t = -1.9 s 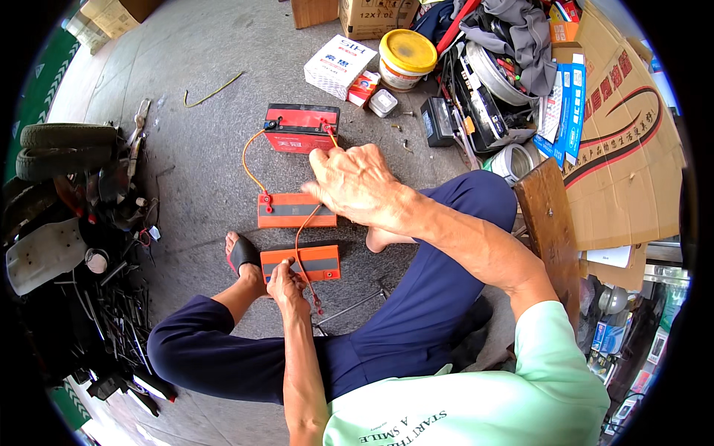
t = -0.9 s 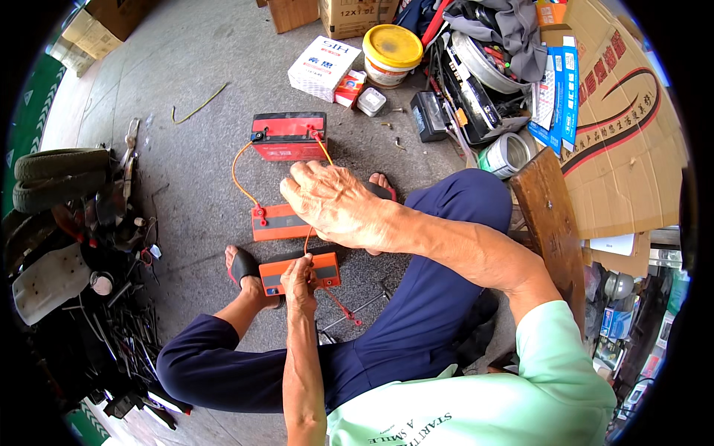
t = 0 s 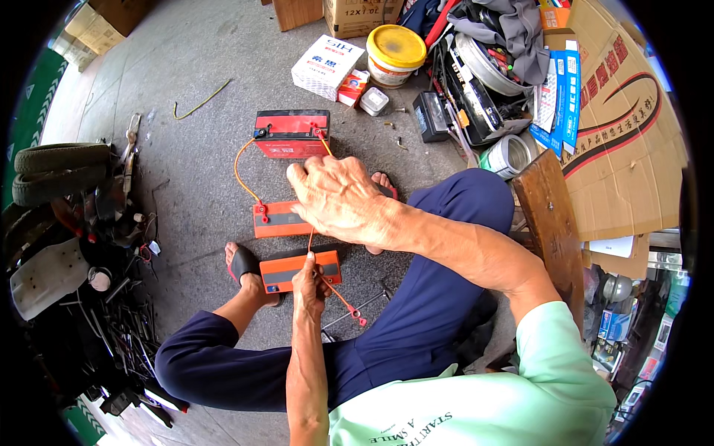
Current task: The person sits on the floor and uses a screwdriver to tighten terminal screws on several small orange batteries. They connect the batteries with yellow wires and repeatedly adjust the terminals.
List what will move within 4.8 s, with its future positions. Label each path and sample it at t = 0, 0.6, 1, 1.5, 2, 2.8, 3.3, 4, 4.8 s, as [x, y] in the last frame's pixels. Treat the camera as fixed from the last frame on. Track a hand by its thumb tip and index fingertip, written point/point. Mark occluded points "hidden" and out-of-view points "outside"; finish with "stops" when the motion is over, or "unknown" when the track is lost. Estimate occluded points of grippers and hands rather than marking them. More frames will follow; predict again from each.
screwdriver: hidden [319, 209] [319, 211] hidden hidden hidden [319, 193] hidden hidden
orange wire with red terminal cap: [321, 277] [330, 277] [335, 269] [347, 261] [358, 252] [344, 256] [344, 254] [362, 289] hidden
left hand: [309, 252]/[319, 272] [313, 251]/[324, 264] [321, 228]/[326, 238] [331, 222]/[319, 226] [333, 221]/[323, 225] [317, 205]/[323, 211] [326, 215]/[328, 220] [365, 261]/[370, 268] [372, 250]/[367, 257]
right hand: [306, 202]/[309, 180] [314, 192]/[311, 169] [310, 187]/[312, 170] [303, 224]/[300, 201] [313, 198]/[313, 175] [319, 201]/[316, 178] [316, 173]/[325, 159] [354, 228]/[358, 212] [367, 241]/[361, 232]

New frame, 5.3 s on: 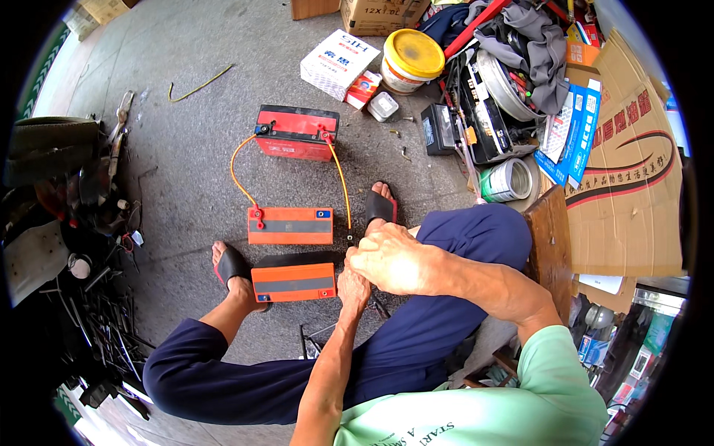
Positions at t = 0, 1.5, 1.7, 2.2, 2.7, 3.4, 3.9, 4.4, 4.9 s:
screwdriver: hidden hidden [269, 182] [260, 198] [264, 197] [253, 211] hidden hidden hidden
left hand: [373, 262]/[360, 259] [358, 276]/[357, 272] [260, 243]/[261, 237] [263, 218]/[253, 204] [260, 214]/[252, 205] [263, 212]/[259, 208] [262, 215]/[259, 215] [266, 219]/[258, 215] [259, 223]/[244, 217]
right hand: [369, 266]/[363, 257] [309, 151]/[320, 136] [261, 174]/[273, 159] [259, 190]/[271, 176] [262, 184]/[274, 172] [271, 204]/[261, 191] [247, 217]/[243, 204] [231, 222]/[229, 205] [240, 229]/[232, 209]

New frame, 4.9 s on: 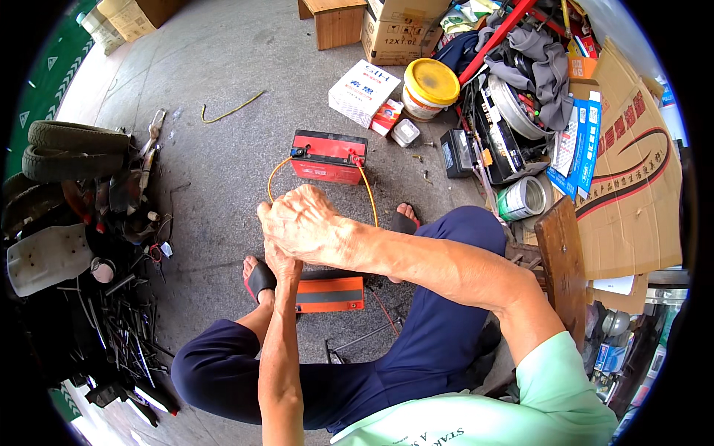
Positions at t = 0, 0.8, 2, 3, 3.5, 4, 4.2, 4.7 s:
yellow wire with red and black caps: [269, 185] [273, 183] [273, 181] [280, 171] stops
left hand: [292, 239]/[278, 233] [286, 236]/[284, 235] [281, 234]/[283, 236] [285, 209]/[286, 218] [288, 207]/[284, 215] [279, 216]/[276, 221] [280, 218]/[281, 220] [281, 213]/[284, 213]
right hand: [281, 238]/[275, 219] [283, 239]/[280, 220] [270, 242]/[268, 221] [270, 240]/[266, 219] [264, 243]/[262, 226] [255, 242]/[254, 230] [259, 244]/[257, 230] [261, 243]/[258, 226]

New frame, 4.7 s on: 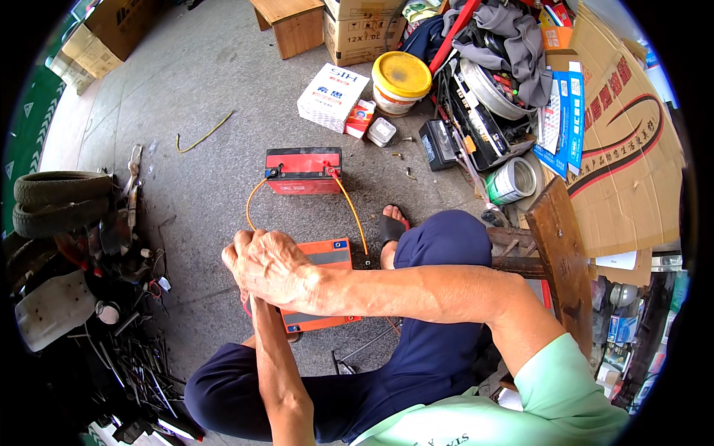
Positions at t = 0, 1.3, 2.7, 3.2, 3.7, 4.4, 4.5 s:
left hand: [263, 241]/[265, 240] [249, 254]/[252, 248] [247, 260]/[254, 256] [250, 263]/[258, 258] stops
right hand: [246, 275]/[240, 259] [256, 259]/[242, 235] [295, 115]/[310, 107] [286, 127]/[299, 121] [286, 129]/[300, 120] [251, 147]/[254, 139] [246, 144]/[250, 136]

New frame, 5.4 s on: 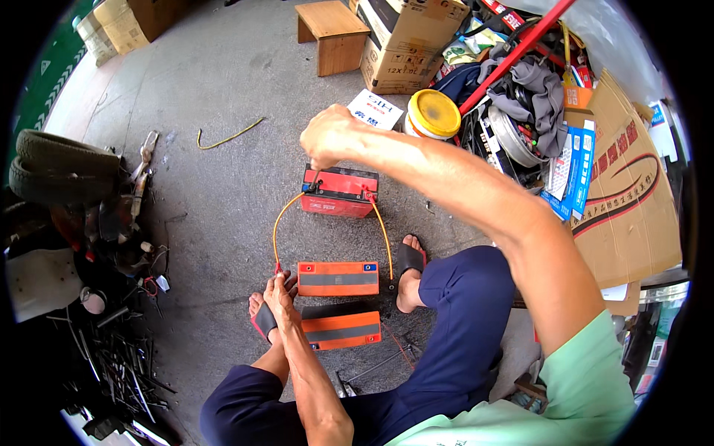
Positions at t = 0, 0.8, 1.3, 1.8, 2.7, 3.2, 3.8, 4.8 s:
yellow wire with red and black caps: [277, 225] [288, 227] [278, 230] [305, 236] [309, 235] [322, 238] [331, 238] [332, 230]
left hand: [278, 273]/[284, 271] [283, 273]/[290, 271] [282, 278]/[290, 281] [327, 288]/[332, 293] [288, 258]/[298, 266] [310, 225]/[304, 231] [314, 201]/[316, 203] [313, 198]/[315, 205]
right hand: [324, 162]/[329, 151] [315, 151]/[337, 149] [309, 157]/[314, 142] [305, 153]/[303, 140] [312, 158]/[311, 135] [319, 156]/[317, 134] [307, 156]/[316, 136] [307, 148]/[320, 135]

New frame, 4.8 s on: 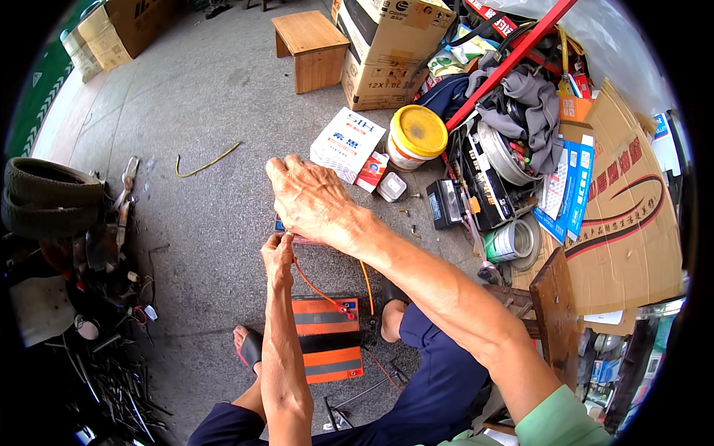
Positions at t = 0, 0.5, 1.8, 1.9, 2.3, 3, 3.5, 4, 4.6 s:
screwdriver: hidden hidden [360, 353] [370, 350] [424, 340] hidden hidden hidden hidden
yellow wire with red and black caps: [303, 277] [303, 276] [363, 426] [371, 424] [428, 402] [392, 377] [400, 371] stops
yellow wire with red and black caps: [367, 279] [367, 279] [367, 279] [367, 279] [367, 279] hidden hidden [366, 308] [348, 290]
left hand: [290, 232]/[293, 238] [290, 233]/[292, 235] [317, 356]/[319, 349] [324, 351]/[325, 344] [381, 334]/[385, 335] [372, 341]/[370, 342] [361, 339]/[364, 336] [375, 320]/[379, 322] [332, 336]/[338, 330]
right hand: [270, 193]/[284, 177] [268, 191]/[284, 178] [362, 345]/[374, 322] [368, 343]/[381, 318] [401, 313]/[417, 295] [411, 279]/[425, 261] [395, 291]/[406, 270] [409, 277]/[419, 264] [401, 273]/[412, 259]

